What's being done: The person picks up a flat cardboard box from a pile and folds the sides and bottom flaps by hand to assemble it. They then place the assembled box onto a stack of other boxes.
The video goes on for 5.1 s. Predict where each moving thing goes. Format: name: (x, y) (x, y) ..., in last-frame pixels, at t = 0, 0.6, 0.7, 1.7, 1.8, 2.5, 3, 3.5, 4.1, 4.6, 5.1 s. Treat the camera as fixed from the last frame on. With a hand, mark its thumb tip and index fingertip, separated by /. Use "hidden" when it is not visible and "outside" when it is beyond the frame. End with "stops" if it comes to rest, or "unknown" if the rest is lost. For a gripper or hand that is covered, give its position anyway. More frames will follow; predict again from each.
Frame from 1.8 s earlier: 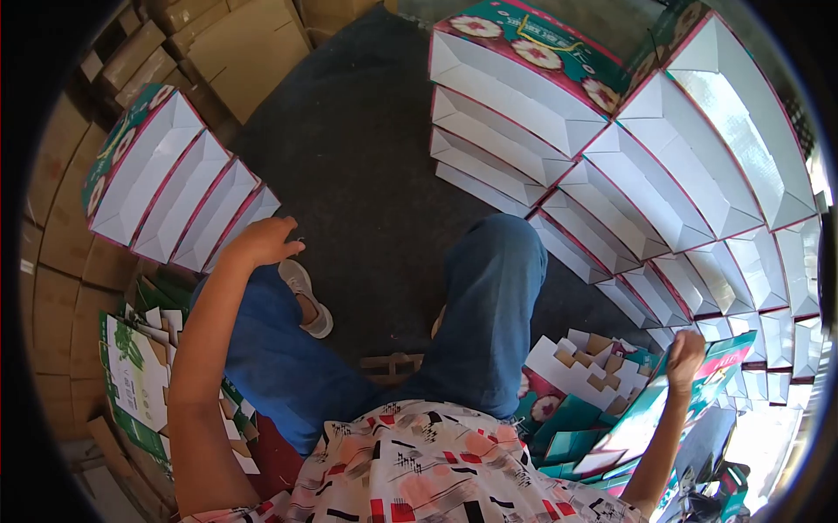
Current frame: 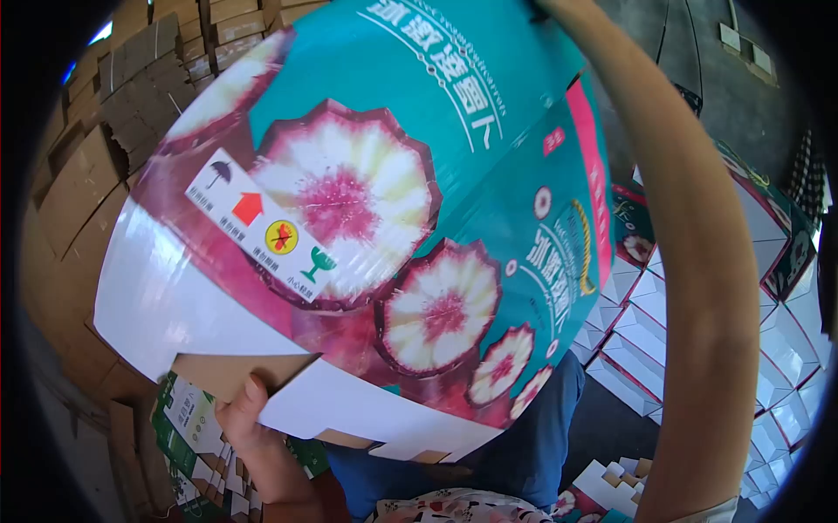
teal printed gift box: (380, 235) (405, 338) (424, 350) (455, 358) (445, 354) (469, 332) (495, 323) (493, 318) (494, 323) stops
left hand: (243, 375)/(235, 337) (383, 291)/(395, 298) (407, 300)/(417, 310) (445, 323)/(444, 312) (457, 317)/(460, 306) (463, 323)/(433, 301) (465, 314)/(463, 291) (464, 341)/(462, 308) (485, 347)/(482, 313) (484, 347)/(480, 313) (488, 352)/(483, 320)
right hand: outside (426, 386)/(441, 316) (431, 385)/(449, 326) (497, 296)/(512, 252) (502, 290)/(508, 247) (503, 353)/(514, 357) (523, 335)/(527, 341) (522, 305)/(527, 311) (516, 315)/(518, 293) (499, 369)/(506, 367) (505, 385)/(508, 379)

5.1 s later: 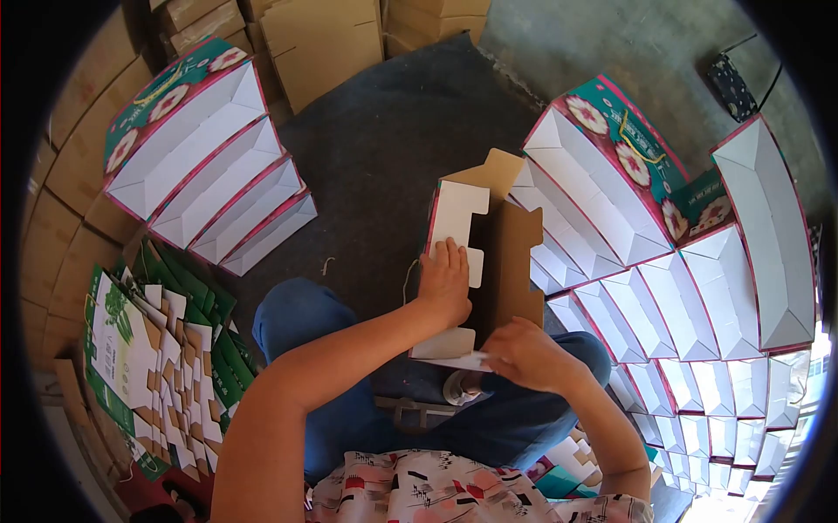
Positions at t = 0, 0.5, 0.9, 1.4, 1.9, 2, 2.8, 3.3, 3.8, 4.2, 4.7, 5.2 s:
teal printed gift box: (481, 268) (478, 276) (478, 278) (455, 275) (438, 249) (438, 249) (436, 244) (436, 247) (434, 256) (436, 275) (440, 269) (442, 215)
left hand: (460, 295)/(459, 248) (473, 339)/(458, 274) (477, 359)/(487, 313) (432, 340)/(460, 312) (390, 307)/(419, 283) (388, 308)/(418, 283) (435, 323)/(428, 275) (432, 319)/(431, 285) (368, 251)/(345, 242) (344, 272)/(366, 298) (367, 283)/(362, 286) (322, 259)/(335, 258)
right hand: (488, 366)/(491, 354) (493, 275)/(510, 242) (502, 207)/(508, 187) (503, 234)/(514, 229) (525, 242)/(519, 225) (525, 247)/(519, 225) (479, 254)/(475, 216) (471, 253)/(476, 226) (502, 215)/(519, 197) (511, 201)/(507, 222) (535, 200)/(514, 226) (540, 227)/(520, 236)

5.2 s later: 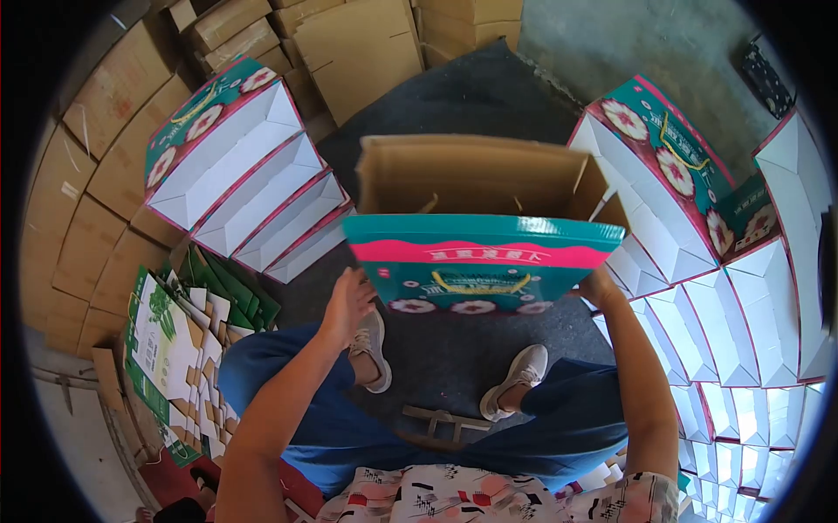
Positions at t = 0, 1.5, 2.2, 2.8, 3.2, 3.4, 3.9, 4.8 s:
teal printed gift box: (482, 229) (518, 261) (518, 261) (518, 261) (518, 261) (518, 261) (520, 263) (503, 301)
stack of four teal gift boxes: (242, 177) (241, 172) (244, 201) stops
left hand: (357, 273)/(372, 272) (264, 270)/(255, 268) (266, 301)/(265, 296) (263, 304)/(262, 302) (260, 299)/(261, 300) (286, 327)/(288, 326) (416, 243)/(412, 224) (451, 306)/(450, 271)
right hand: (581, 243)/(562, 251) (342, 177)/(344, 182) (342, 206)/(339, 218) (340, 208)/(341, 215) (351, 236)/(354, 240) (369, 298)/(368, 293) (529, 298)/(523, 285) (532, 330)/(543, 315)

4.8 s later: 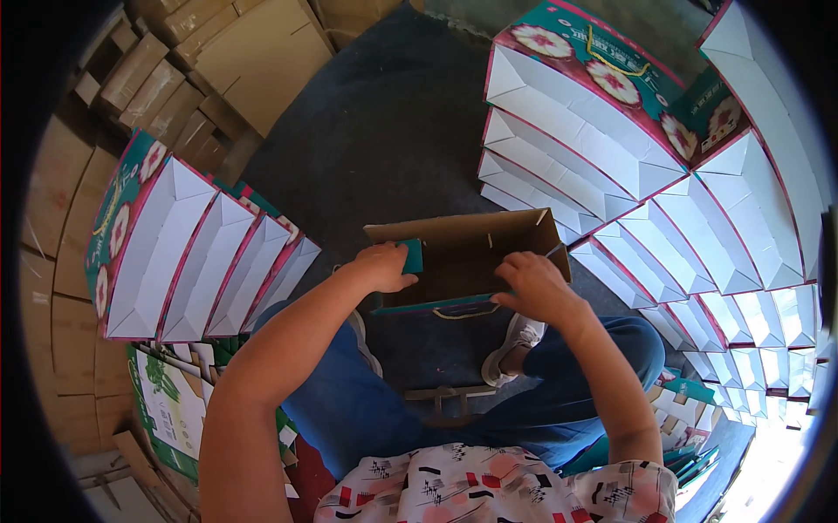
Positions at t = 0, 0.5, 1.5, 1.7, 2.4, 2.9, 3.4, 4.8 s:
left hand: (410, 284)/(400, 248) (396, 292)/(390, 266) (396, 266)/(389, 238) (402, 282)/(397, 253) (412, 284)/(390, 260) (397, 298)/(393, 238) stops
right hand: (499, 287)/(506, 269) (523, 268)/(523, 259) (513, 253)/(514, 228) (506, 271)/(505, 228) (504, 269)/(500, 230) (542, 252)/(554, 235) (550, 257)/(547, 244) (531, 278)/(529, 277)

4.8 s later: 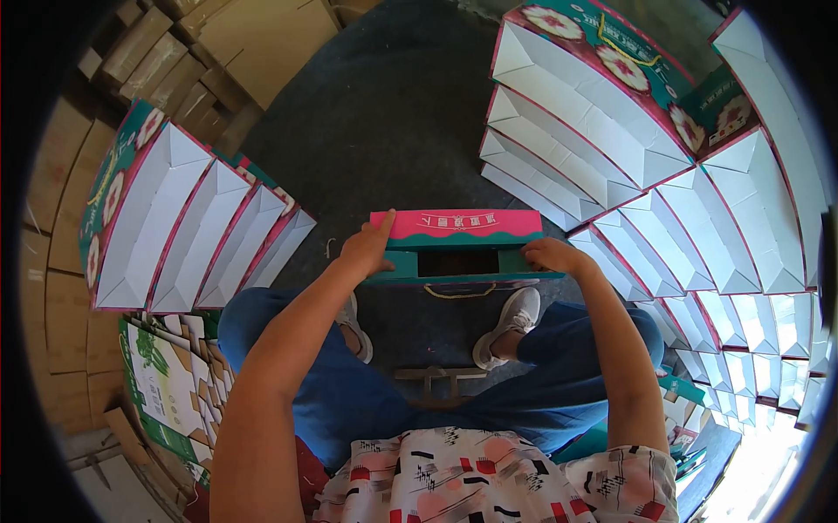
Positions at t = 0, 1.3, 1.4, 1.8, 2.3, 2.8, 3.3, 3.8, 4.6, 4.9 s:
teal printed gift box: (461, 248) outside (550, 14) (553, 25) (603, 45) (641, 72) stops
teal gift box with white bottom: (779, 124) (779, 124) (779, 124) (806, 167) hidden hidden hidden hidden hidden hidden
left hand: (392, 267)/(389, 208) outside outside outside outside (457, 4)/(471, 32) (483, 84)/(495, 101) (499, 97)/(501, 114) (509, 95)/(512, 114) (514, 91)/(529, 113)

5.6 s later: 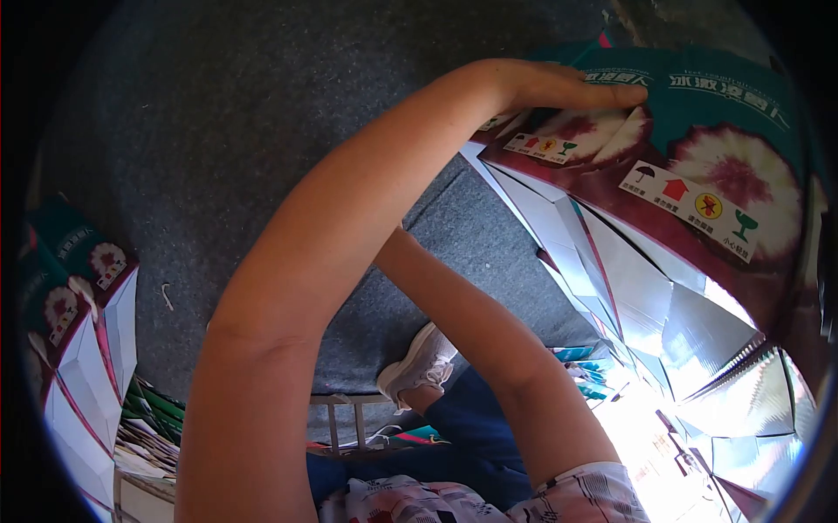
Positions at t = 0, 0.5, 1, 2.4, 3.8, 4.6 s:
left hand: (651, 113)/(599, 115) (630, 110)/(586, 115) (631, 114)/(590, 117) (656, 266)/(612, 206) unknown
right hand: (340, 236)/(349, 198) (331, 224)/(336, 190) (333, 201)/(331, 172) (341, 248)/(367, 204) unknown

